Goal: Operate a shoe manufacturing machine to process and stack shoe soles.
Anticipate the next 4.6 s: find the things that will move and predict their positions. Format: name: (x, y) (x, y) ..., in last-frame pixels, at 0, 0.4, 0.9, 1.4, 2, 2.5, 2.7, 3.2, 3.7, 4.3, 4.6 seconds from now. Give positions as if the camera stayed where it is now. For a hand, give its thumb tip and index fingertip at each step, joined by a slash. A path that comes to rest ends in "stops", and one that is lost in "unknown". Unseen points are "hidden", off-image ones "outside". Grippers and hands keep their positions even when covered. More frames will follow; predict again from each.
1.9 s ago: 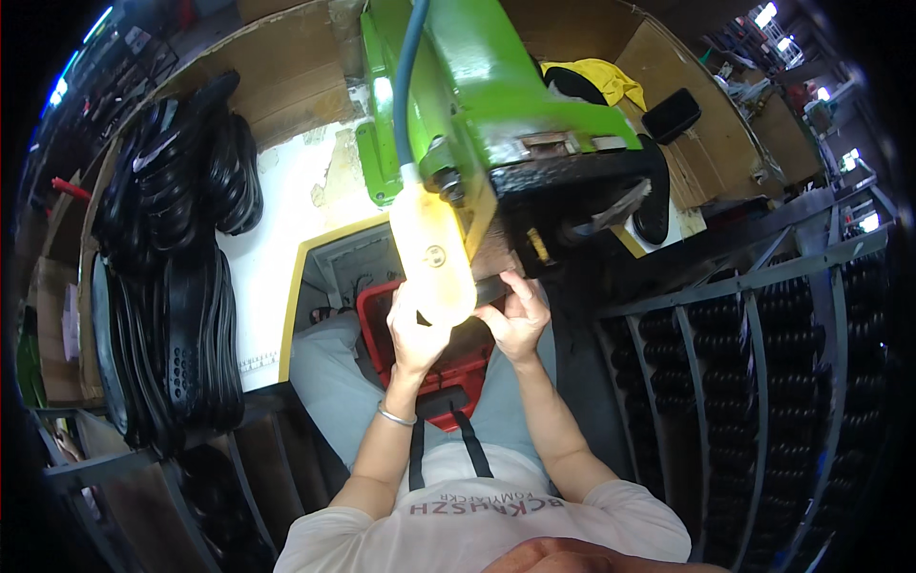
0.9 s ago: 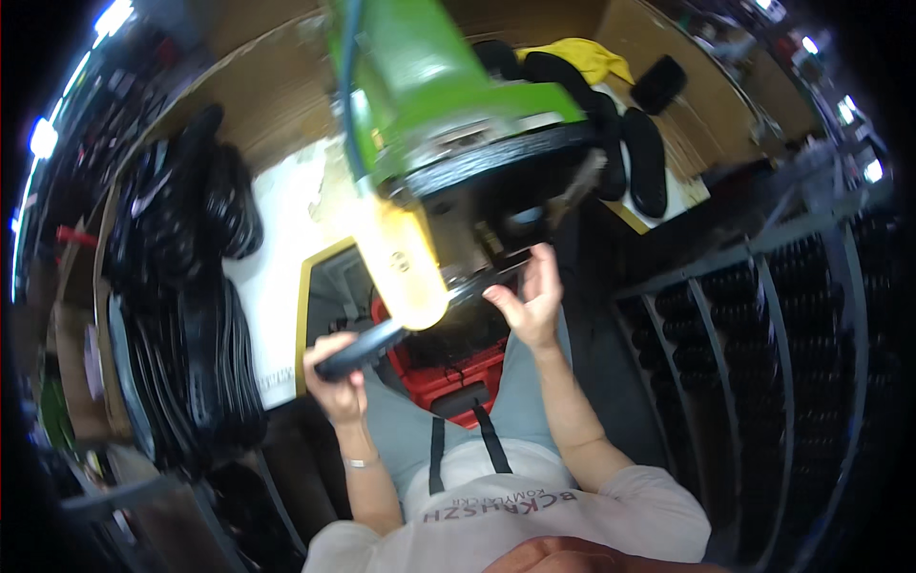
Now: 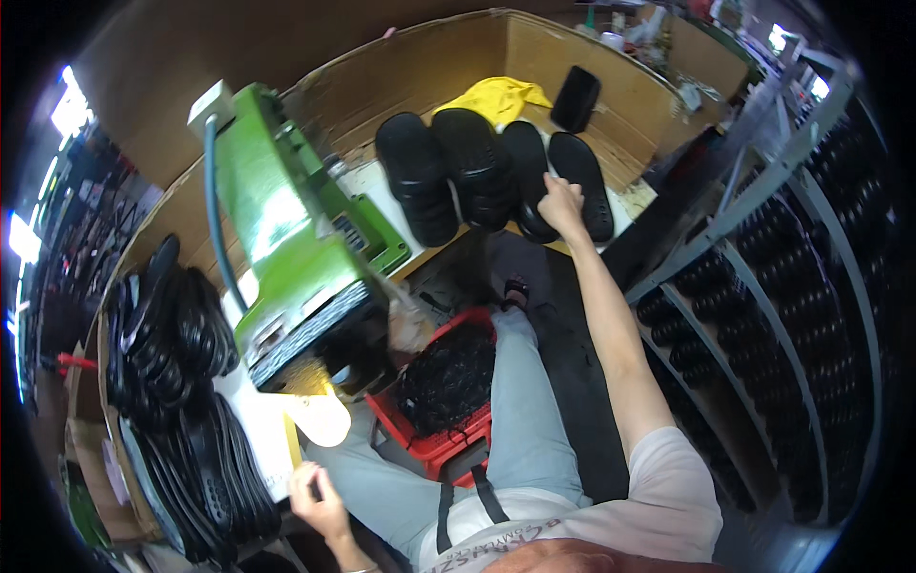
black shoe sole: (527, 172) (562, 194) (554, 214) (554, 214) hidden hidden hidden hidden hidden hidden hidden
black shoe sole: (150, 484) (129, 521) (142, 517) (143, 534) (415, 438) (557, 192) (539, 188) (457, 224) stops
black shoe sole: hidden hidden hidden hidden (167, 480) (162, 489) (131, 497) (430, 400) (410, 379) (428, 376) (423, 365)
left hand: (322, 474)/(317, 472) (199, 527)/(185, 527) (174, 534)/(173, 538) (172, 537)/(168, 549) (240, 532)/(218, 527) (179, 529)/(169, 529) (185, 566)/(167, 565) (379, 448)/(370, 431) (336, 434)/(333, 414) (407, 400)/(388, 386) (412, 385)/(397, 371)
right hand: (547, 196)/(544, 180) (574, 191)/(580, 184) (591, 223)/(588, 198) (487, 337)/(479, 317) (475, 435)/(465, 403) (570, 199)/(569, 190) (566, 201)/(573, 186) (503, 361)/(527, 295) (458, 354)/(490, 301) (411, 387)/(426, 359) (425, 373)/(441, 335)

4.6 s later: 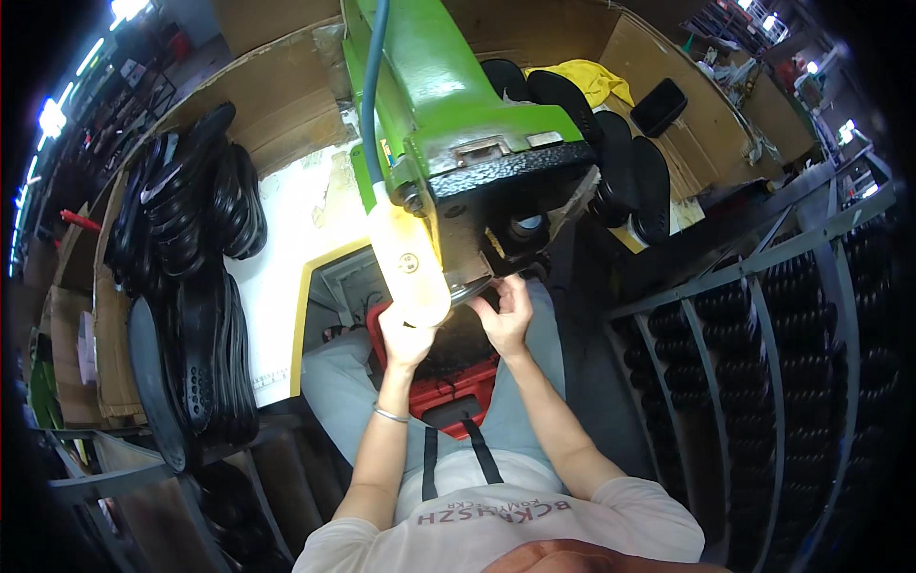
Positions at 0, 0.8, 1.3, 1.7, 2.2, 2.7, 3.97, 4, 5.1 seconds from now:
black shoe sole: (465, 292) (515, 281) (500, 282) (507, 280) (429, 318) (474, 296) (533, 283) (536, 281) (661, 267)
left hand: (443, 311)/(432, 293) (460, 313)/(433, 286) (507, 300)/(456, 257) (455, 302)/(434, 287) (345, 347)/(327, 337) (455, 314)/(434, 287) (484, 324)/(455, 292) (488, 319)/(459, 290) (211, 432)/(191, 402)
right hand: (462, 301)/(491, 268) (570, 269)/(606, 238) (536, 268)/(553, 246) (571, 262)/(606, 234) (492, 305)/(530, 261) (464, 312)/(492, 275) (587, 275)/(619, 254) (591, 271)/(624, 252) (661, 307)/(676, 270)

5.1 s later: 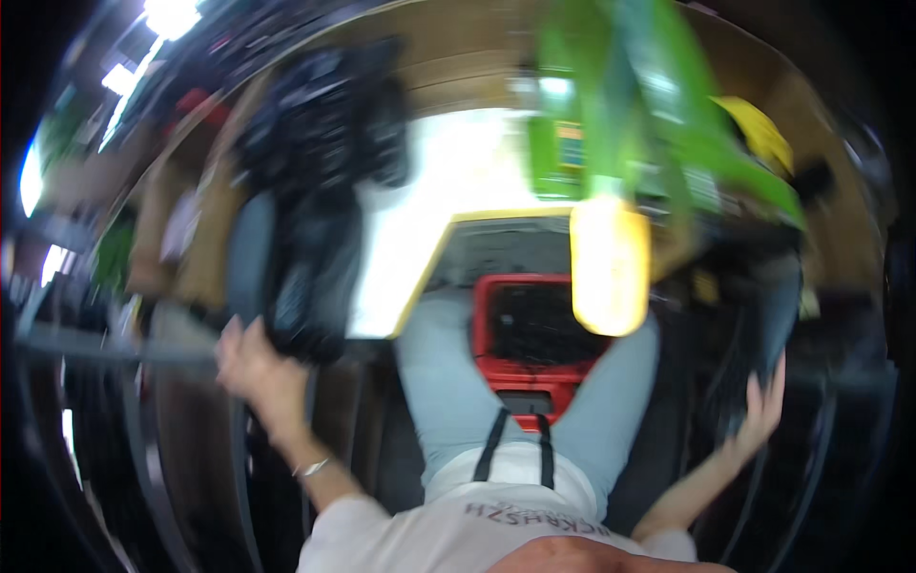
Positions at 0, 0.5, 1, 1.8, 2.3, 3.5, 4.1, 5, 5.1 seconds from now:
black shoe sole: (761, 337) (773, 253) (775, 243) stops
black shoe sole: (250, 261) (222, 291) (94, 254) (804, 237) (779, 213) stops
black shoe sole: hidden hidden (229, 303) (229, 303) (229, 303) (491, 369) (605, 309) (602, 311) (595, 315)
left hand: (272, 362)/(260, 328) (223, 359)/(206, 361) (208, 447)/(204, 459) (755, 264)/(758, 246) (435, 321)/(417, 295) (434, 391)/(444, 358) (518, 320)/(513, 301) (574, 321)/(566, 298) (588, 328)/(573, 297)
right hand: (748, 375)/(771, 342) (778, 278)/(787, 266) (768, 294)/(782, 289) (744, 287)/(758, 281) (750, 305)/(765, 301) (562, 377)/(607, 304) (625, 309)/(675, 271) (584, 317)/(636, 288) (593, 315)/(639, 282)

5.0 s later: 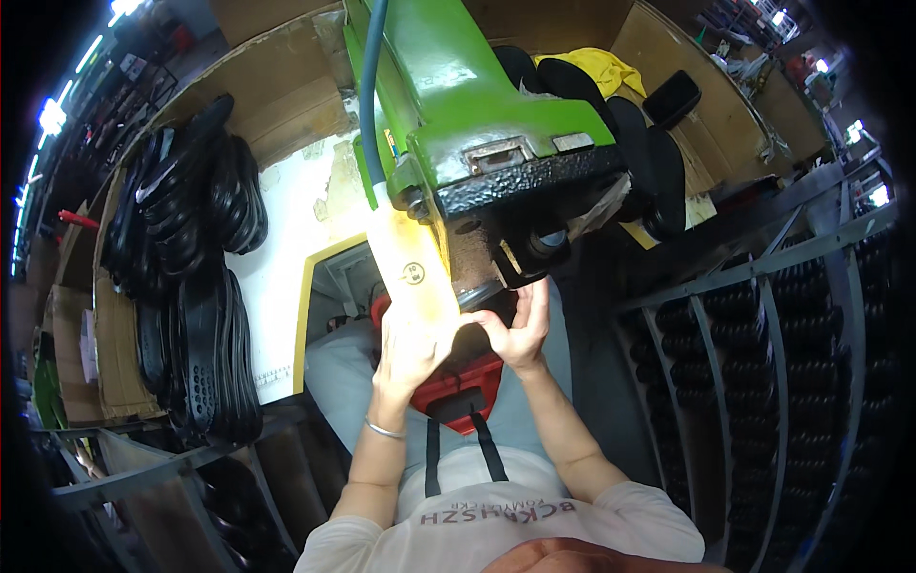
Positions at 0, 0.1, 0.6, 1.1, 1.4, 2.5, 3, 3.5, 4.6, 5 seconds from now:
black shoe sole: (469, 298) (461, 305) (469, 292) (481, 292) (524, 279) (478, 278) (410, 319) (474, 298) (391, 336) (514, 364)
left hand: (464, 313)/(448, 294) (478, 316)/(452, 292) (447, 312)/(429, 289) (461, 306)/(441, 293) (467, 305)/(448, 296) (448, 307)/(432, 298) (356, 351)/(331, 343) (452, 308)/(430, 287) (359, 369)/(335, 357) (353, 381)/(320, 360)
right hand: (474, 306)/(517, 262) (481, 302)/(519, 255) (465, 301)/(496, 264) (510, 282)/(521, 254) (568, 264)/(603, 241) (588, 262)/(629, 228) (501, 302)/(534, 253) (473, 308)/(496, 271) (469, 307)/(514, 263) (576, 367)/(567, 319)

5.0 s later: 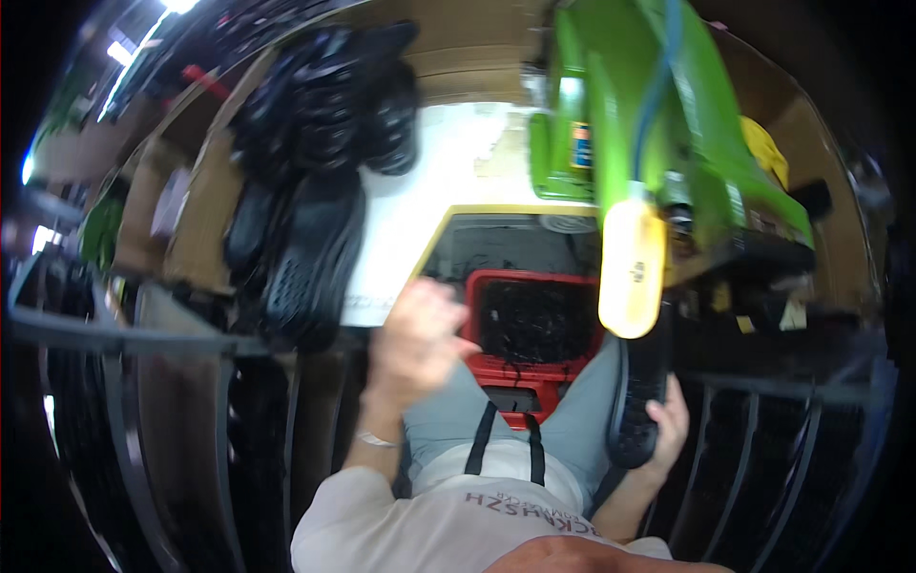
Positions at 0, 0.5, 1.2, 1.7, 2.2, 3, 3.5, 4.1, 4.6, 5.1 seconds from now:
black shoe sole: (640, 380) (784, 269) (787, 260) stops
black shoe sole: (311, 251) (310, 255) (394, 295) (617, 339) (616, 310) (619, 306) (538, 298) (590, 305) (607, 304) (603, 306)
left hand: (451, 342)/(433, 311) (280, 314)/(269, 311) (307, 345)/(298, 357) (541, 337)/(530, 332) (551, 327)/(539, 294) (560, 324)/(547, 293) (465, 320)/(449, 291) (569, 315)/(562, 295) (598, 319)/(585, 303) (501, 311)/(481, 289)
right hand: (653, 404)/(658, 358) (783, 292)/(786, 279) (560, 341)/(580, 304) (660, 335)/(689, 299) (661, 315)/(700, 288) (669, 311)/(708, 289) (568, 309)/(641, 286) (584, 308)/(618, 285) (644, 316)/(670, 304) (642, 321)/(691, 291)

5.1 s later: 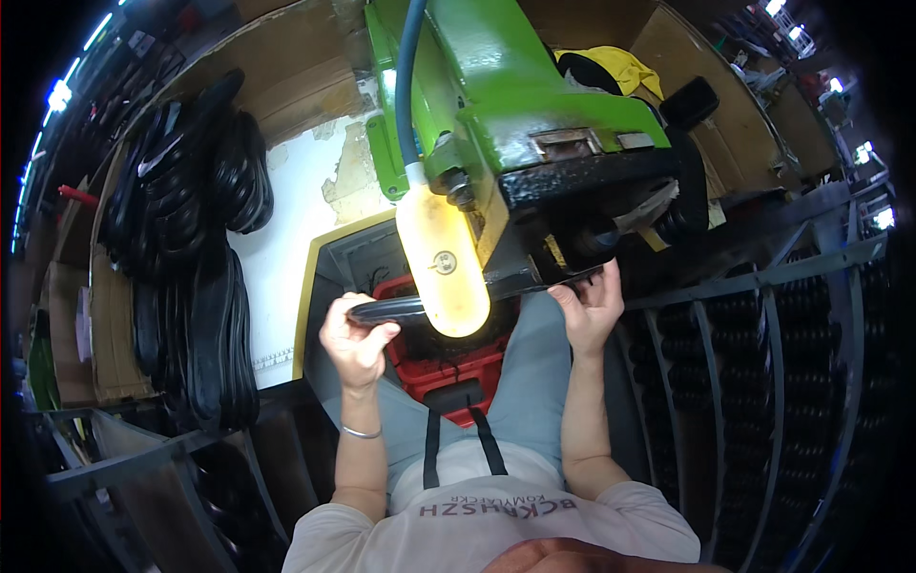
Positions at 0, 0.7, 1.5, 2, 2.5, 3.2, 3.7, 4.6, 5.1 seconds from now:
black shoe sole: (487, 289) (496, 291) (536, 279) (470, 294) (410, 323) (584, 296) (688, 180) stops
black shoe sole: (206, 340) (206, 340) (206, 340) (206, 340) (206, 340) (206, 340) (223, 328) (403, 372) (510, 287)
left hand: (397, 323)/(370, 307) (469, 301)/(450, 274) (487, 308)/(453, 284) (368, 335)/(339, 316) (355, 353)/(339, 336) (481, 422)/(485, 402) (235, 390)/(211, 376) (305, 361)/(316, 374) (462, 321)/(431, 298)
right hand: (547, 286)/(592, 239) (477, 301)/(508, 268) (584, 266)/(600, 259) (509, 287)/(556, 252) (465, 309)/(504, 264) (550, 355)/(562, 311) (704, 202)/(704, 190) (493, 345)/(527, 261) (554, 272)/(613, 209)

